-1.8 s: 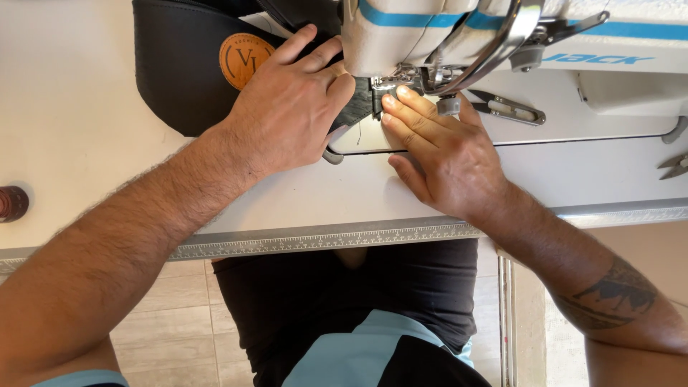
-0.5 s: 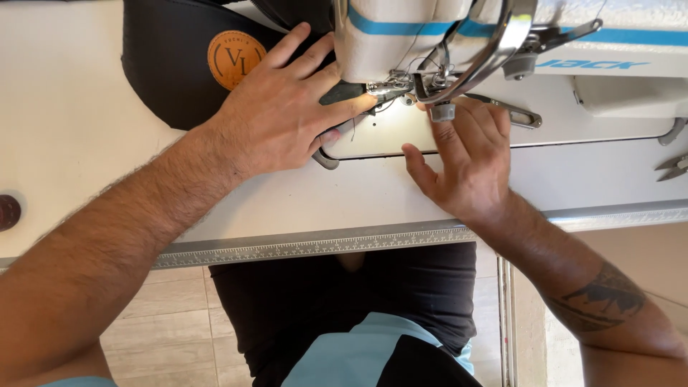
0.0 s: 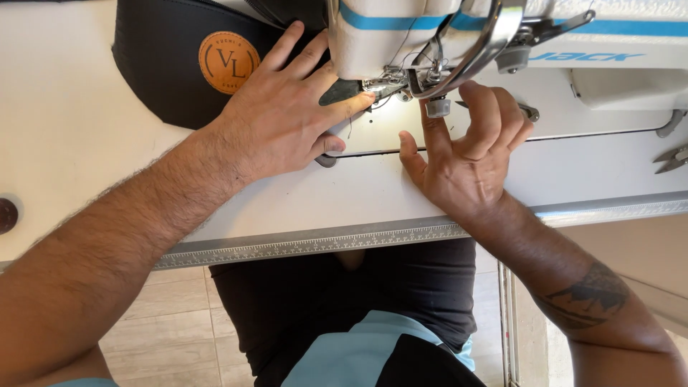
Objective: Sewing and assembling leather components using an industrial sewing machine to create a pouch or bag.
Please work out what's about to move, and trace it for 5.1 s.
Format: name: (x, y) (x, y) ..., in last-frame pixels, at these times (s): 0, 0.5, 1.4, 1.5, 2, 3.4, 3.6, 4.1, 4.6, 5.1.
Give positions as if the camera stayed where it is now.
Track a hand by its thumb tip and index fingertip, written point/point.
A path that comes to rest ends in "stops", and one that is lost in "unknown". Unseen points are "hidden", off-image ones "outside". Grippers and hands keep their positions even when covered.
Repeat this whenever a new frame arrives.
left hand: (339, 149)/(371, 95) (344, 171)/(370, 96) (345, 177)/(370, 100) (345, 177)/(370, 100) (345, 177)/(371, 104) (350, 167)/(371, 99) (347, 176)/(373, 100) stops
right hand: (404, 126)/(425, 96) (407, 126)/(426, 97) (406, 124)/(425, 98) (409, 125)/(426, 98) (407, 126)/(425, 101) (432, 141)/(447, 107) stops

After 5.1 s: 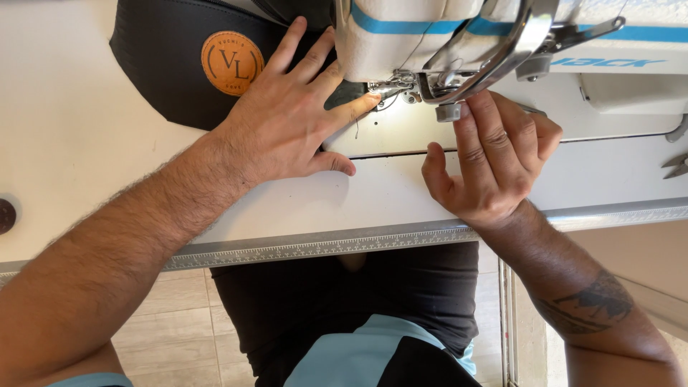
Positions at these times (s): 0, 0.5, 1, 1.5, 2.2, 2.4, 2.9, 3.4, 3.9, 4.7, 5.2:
left hand: (351, 176)/(378, 95) (339, 152)/(352, 93) (335, 134)/(350, 90) (333, 129)/(349, 87) (333, 134)/(351, 90) (333, 135)/(350, 92) (335, 135)/(350, 94) (335, 133)/(350, 90) (334, 129)/(350, 88) (335, 126)/(350, 86) (334, 121)/(347, 85)
right hand: (442, 141)/(455, 108) (393, 148)/(393, 110) (389, 148)/(391, 104) (394, 156)/(403, 110) (417, 139)/(429, 108) (418, 139)/(428, 105) (442, 147)/(469, 110) (443, 133)/(456, 101) stops

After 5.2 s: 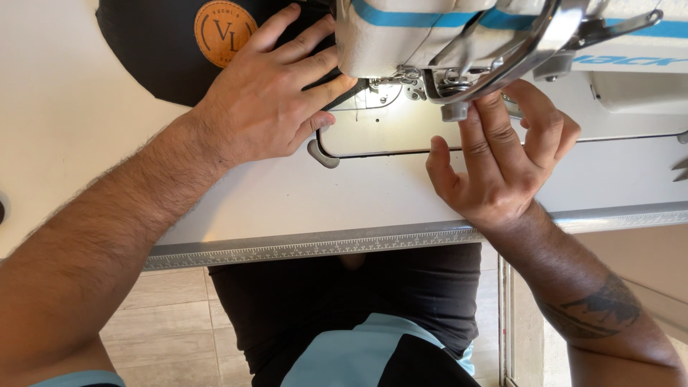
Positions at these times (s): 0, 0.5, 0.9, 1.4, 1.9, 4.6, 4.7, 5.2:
black leather zip pouch with round tan logo: (211, 38) (209, 36) (209, 33) (211, 40) (214, 38) (146, 195) (134, 194) (191, 220)
metal thread snips with black blades: (513, 109) (513, 109) (513, 109) (513, 109) (513, 109) hidden hidden (327, 235)
left hand: (334, 118)/(348, 80) (332, 115)/(350, 74) (333, 111)/(349, 75) (334, 110)/(347, 80) (336, 111)/(352, 79) (230, 194)/(199, 172) (207, 174)/(159, 138) (197, 161)/(170, 104)
right hand: (447, 133)/(462, 99) (447, 141)/(465, 107) (410, 149)/(427, 111) (411, 141)/(428, 107) (442, 195)/(446, 180) (505, 107)/(516, 86) (500, 112)/(506, 102) (351, 211)/(326, 216)

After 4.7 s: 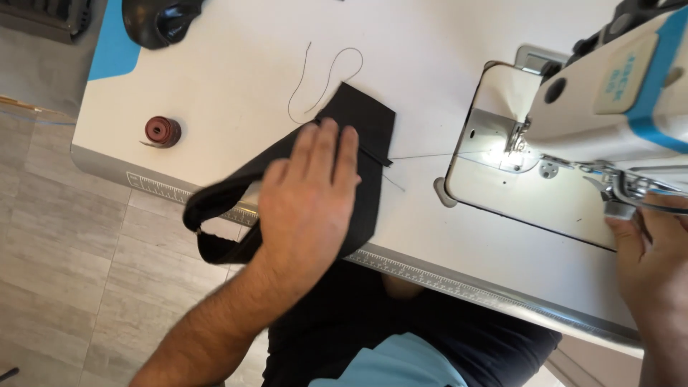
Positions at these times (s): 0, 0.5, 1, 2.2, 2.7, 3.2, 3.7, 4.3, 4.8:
black leather zip pouch with round tan logo: (301, 167) (316, 203) (362, 232) (384, 260) (383, 261) (381, 268) (376, 268) (380, 270) (382, 279)
metal thread snips with black blades: hidden (462, 255) (449, 235) (441, 229) (443, 233) (445, 239) (439, 235) (434, 232) (439, 236)
left hand: (356, 172)/(347, 133) (348, 159)/(345, 106) (366, 199)/(372, 164) (372, 223)/(370, 195) (375, 224)/(372, 199) (376, 228)/(374, 204) (368, 229)/(364, 205) (363, 227)/(349, 227) (369, 238)/(355, 237)
right hand: (621, 217)/(629, 211) (471, 253)/(440, 247) (450, 228)/(425, 231) (450, 226)/(429, 238) (457, 226)/(434, 240) (459, 239)/(439, 258) (456, 235)/(433, 259) (441, 237)/(436, 259) (446, 244)/(425, 245)

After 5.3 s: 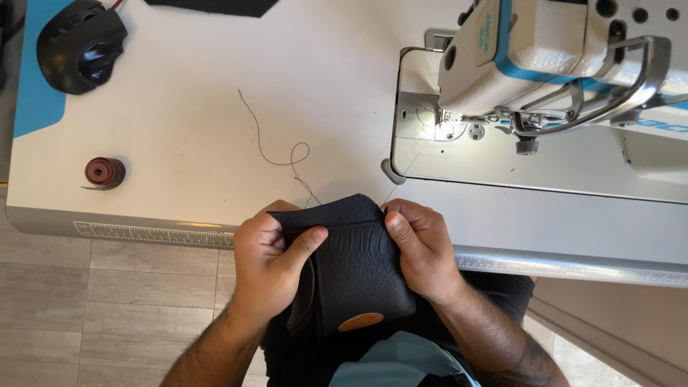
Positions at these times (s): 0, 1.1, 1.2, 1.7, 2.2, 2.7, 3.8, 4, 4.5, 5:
black leather zip pouch with round tan logo: (350, 264) (330, 243) (333, 244) (335, 257) (311, 256) (318, 190) (323, 191) (322, 192) (316, 200) (316, 197)
metal thread snips with black blades: (389, 211) (412, 225) (399, 221) (424, 222) (464, 245) (456, 235) (450, 191) (450, 191) (445, 196) (509, 159)
left hand: (323, 231)/(308, 234) (312, 209)/(306, 190) (315, 210)/(310, 192) (331, 229)/(328, 216) (375, 245)/(395, 206) (422, 178)/(428, 181) (433, 182)/(432, 193) (435, 181)/(434, 194) (438, 183)/(434, 194) (351, 290)/(351, 304)
right hand: (389, 214)/(397, 241) (430, 201)/(395, 213) (412, 204)/(386, 229) (444, 217)/(404, 218) (428, 236)/(442, 240) (431, 226)/(441, 232) (437, 189)/(431, 193) (428, 191)/(427, 194) (415, 198)/(419, 197) (495, 164)/(518, 166)

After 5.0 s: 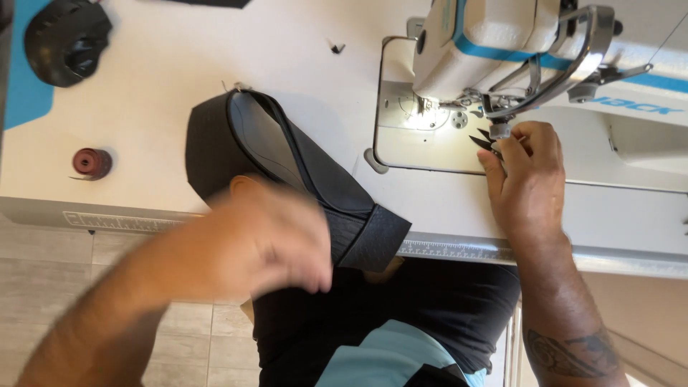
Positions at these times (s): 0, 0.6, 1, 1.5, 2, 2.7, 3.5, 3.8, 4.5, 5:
black leather zip pouch with round tan logo: (288, 177) (258, 202) (264, 194) (236, 262) (290, 329) outside outside (153, 378) (151, 355) outside
left hand: (323, 269)/(323, 283) (223, 224)/(180, 185) (209, 194)/(169, 155) (208, 273)/(161, 153) (269, 324)/(250, 238) (269, 291)/(306, 256) (280, 258)/(235, 284) (217, 229)/(151, 270) (201, 254)/(133, 278) (85, 377)/(96, 357)
right hand: (479, 151)/(501, 152) (343, 231)/(355, 183) (323, 231)/(339, 174) (358, 336)/(358, 247) (353, 271)/(351, 235) (287, 306)/(287, 308) (276, 299)/(274, 305) (285, 338)/(275, 349) (293, 343)/(304, 350) (370, 383)/(366, 383)

